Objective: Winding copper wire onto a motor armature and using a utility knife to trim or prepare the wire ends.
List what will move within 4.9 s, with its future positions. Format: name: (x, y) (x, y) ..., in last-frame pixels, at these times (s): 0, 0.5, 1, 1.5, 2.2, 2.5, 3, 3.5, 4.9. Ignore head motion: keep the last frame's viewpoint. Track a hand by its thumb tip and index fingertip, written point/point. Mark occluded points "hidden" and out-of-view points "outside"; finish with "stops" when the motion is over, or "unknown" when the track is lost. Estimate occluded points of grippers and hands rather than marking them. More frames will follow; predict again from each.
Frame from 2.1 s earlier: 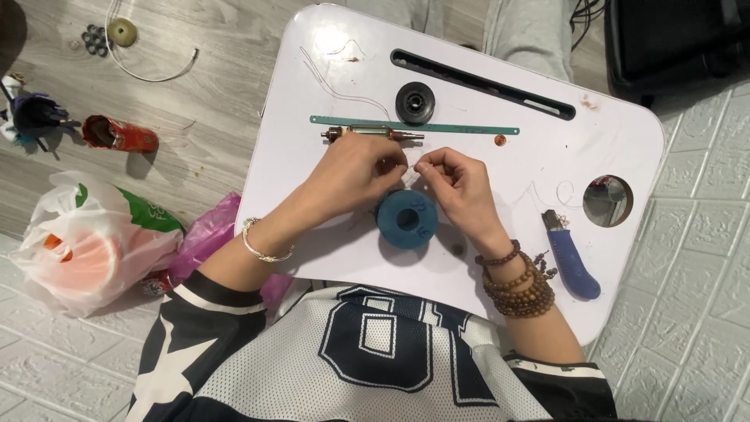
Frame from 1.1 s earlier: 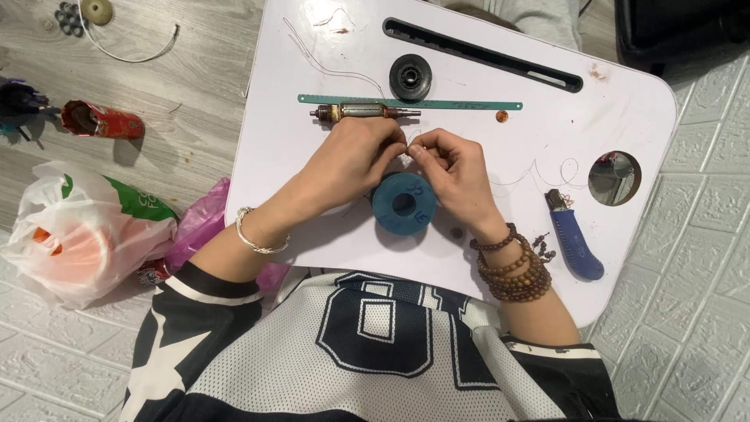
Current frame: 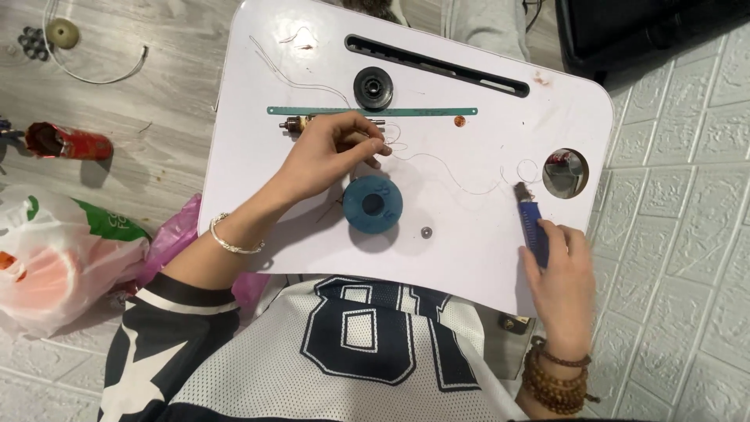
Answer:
blue utility knife: (531, 225) (507, 231) (612, 217) (517, 232) (576, 238) (687, 278) (464, 206) (399, 186) (408, 158)
thin copper wire strand: (451, 176) (402, 136) (452, 143) (433, 182) (440, 170) (444, 164) (437, 161) (424, 154) (499, 177)
left hand: (378, 144)/(384, 140) (380, 147)/(381, 132) (380, 146)/(388, 127) (388, 142)/(391, 132) (387, 141)/(388, 136) (385, 138)/(386, 135) (375, 146)/(377, 140) (380, 145)/(376, 137) (340, 167)/(339, 178)
right hand: (523, 249)/(542, 222) (514, 267)/(519, 224) (600, 247)/(615, 219) (514, 245)/(518, 218) (597, 246)/(590, 240) (705, 301)/(703, 289) (471, 219)/(471, 195) (415, 193)/(407, 167) (422, 174)/(431, 148)

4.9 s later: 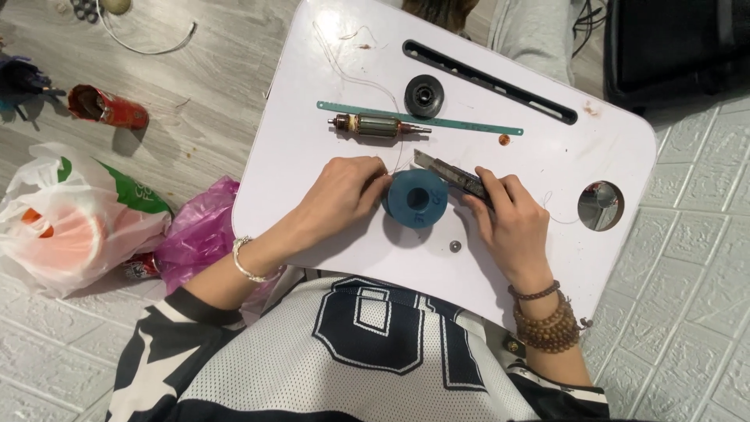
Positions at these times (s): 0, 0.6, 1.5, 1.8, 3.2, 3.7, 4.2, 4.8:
blue utility knife: (461, 179) (459, 181) (460, 179) (459, 180) (458, 166) stops
thin copper wire strand: (548, 211) (552, 215) (495, 171) (497, 174) (506, 172) (526, 191) (531, 183) (530, 184)
left hand: (387, 177)/(384, 187) (413, 171)/(406, 177) (447, 211)/(436, 213) (454, 214)/(441, 210) (461, 215)/(447, 210) (468, 222)/(466, 209) (474, 214)/(466, 196) (473, 222)/(468, 206)
right hand: (465, 193)/(477, 169) (459, 192)/(474, 170) (459, 192)/(477, 171) (460, 193)/(477, 171) (459, 181)/(480, 161) (456, 182)/(477, 159) (458, 184)/(479, 158) (456, 178)/(479, 153)

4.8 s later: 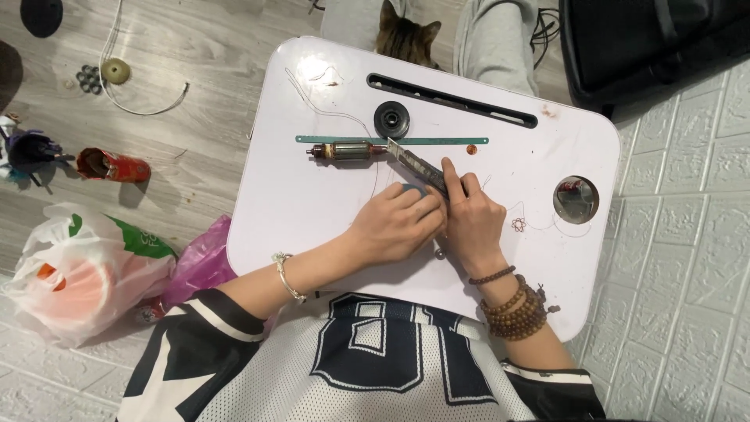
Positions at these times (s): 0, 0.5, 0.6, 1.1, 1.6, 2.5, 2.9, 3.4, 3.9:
blue utility knife: (429, 175) (429, 173) (429, 173) (434, 163) (489, 140) (494, 234) (509, 246) stops
thin copper wire strand: (492, 181) (496, 181) (501, 181) (511, 190) (544, 153) (601, 178) (665, 158) (634, 75) (626, 114)
left hand: (445, 222)/(440, 208) (448, 227)/(440, 208) (447, 227)/(436, 207) (442, 220)/(434, 209) (440, 215)/(427, 208) (681, 21)/(633, 52) outside/(703, 141) (536, 17)/outside (508, 76)/outside
right hand: (428, 185)/(446, 159) (436, 187)/(447, 160) (434, 187)/(448, 162) (435, 177)/(458, 156) (479, 151)/(503, 143) (509, 240)/(533, 218) (639, 173)/(609, 169) (734, 160)/(721, 160) (706, 168)/outside

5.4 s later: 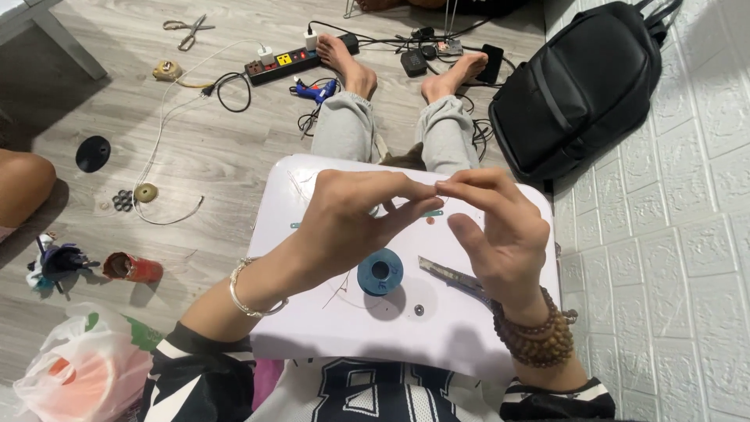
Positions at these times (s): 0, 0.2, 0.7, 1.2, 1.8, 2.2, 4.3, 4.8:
thin copper wire strand: (438, 191) (434, 199) (431, 206) (421, 203) (420, 235) (439, 230) (399, 186) (399, 186)
left hand: (432, 206)/(430, 204) (420, 206)/(426, 199) (421, 211)/(403, 214) (372, 176)/(380, 182) (389, 193)/(391, 197) (416, 231)/(423, 225) unknown
right hand: (447, 220)/(442, 190) (431, 216)/(436, 200) (441, 208)/(445, 201) (477, 226)/(476, 235) (463, 212)/(465, 212) (471, 201)/(476, 205) (455, 259)/(477, 218) unknown

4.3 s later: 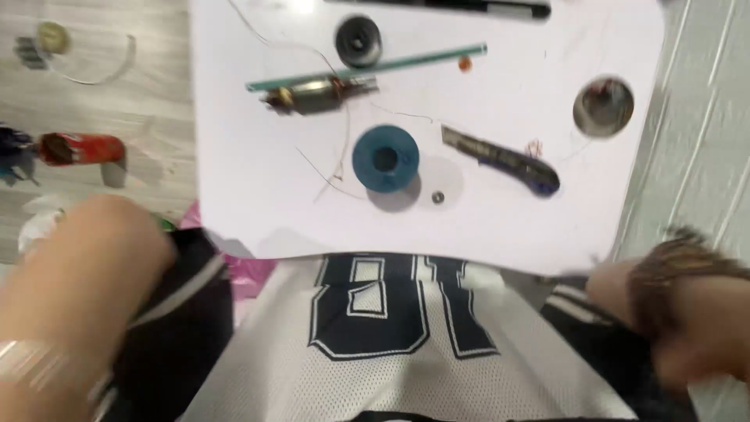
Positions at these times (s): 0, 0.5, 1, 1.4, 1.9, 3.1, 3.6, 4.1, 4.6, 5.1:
thin copper wire strand: (408, 115) (408, 115) (408, 115) (429, 189) outside (263, 86) (351, 169) (481, 86) hidden (359, 348)

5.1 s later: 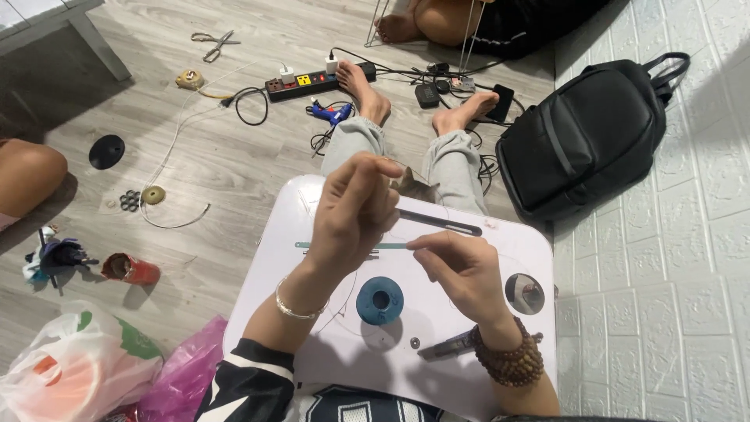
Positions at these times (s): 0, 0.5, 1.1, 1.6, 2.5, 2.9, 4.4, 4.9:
thin copper wire strand: (405, 229) (458, 239) (458, 218) (420, 239) (455, 216) (476, 242) (475, 253) (473, 255)
left hand: (368, 166)/(403, 168) (359, 332)/(429, 293) (416, 185)/(429, 196) (360, 186)/(407, 230) (396, 220)/(422, 186) (458, 244)/(465, 238) (461, 257)/(473, 247) (455, 259)/(471, 263)
right hand: (416, 252)/(409, 241) (466, 238)/(461, 231) (503, 245)/(485, 235) (434, 259)/(423, 249) (474, 236)/(475, 227) (483, 251)/(482, 245) (469, 257)/(465, 247) (478, 245)/(460, 262)

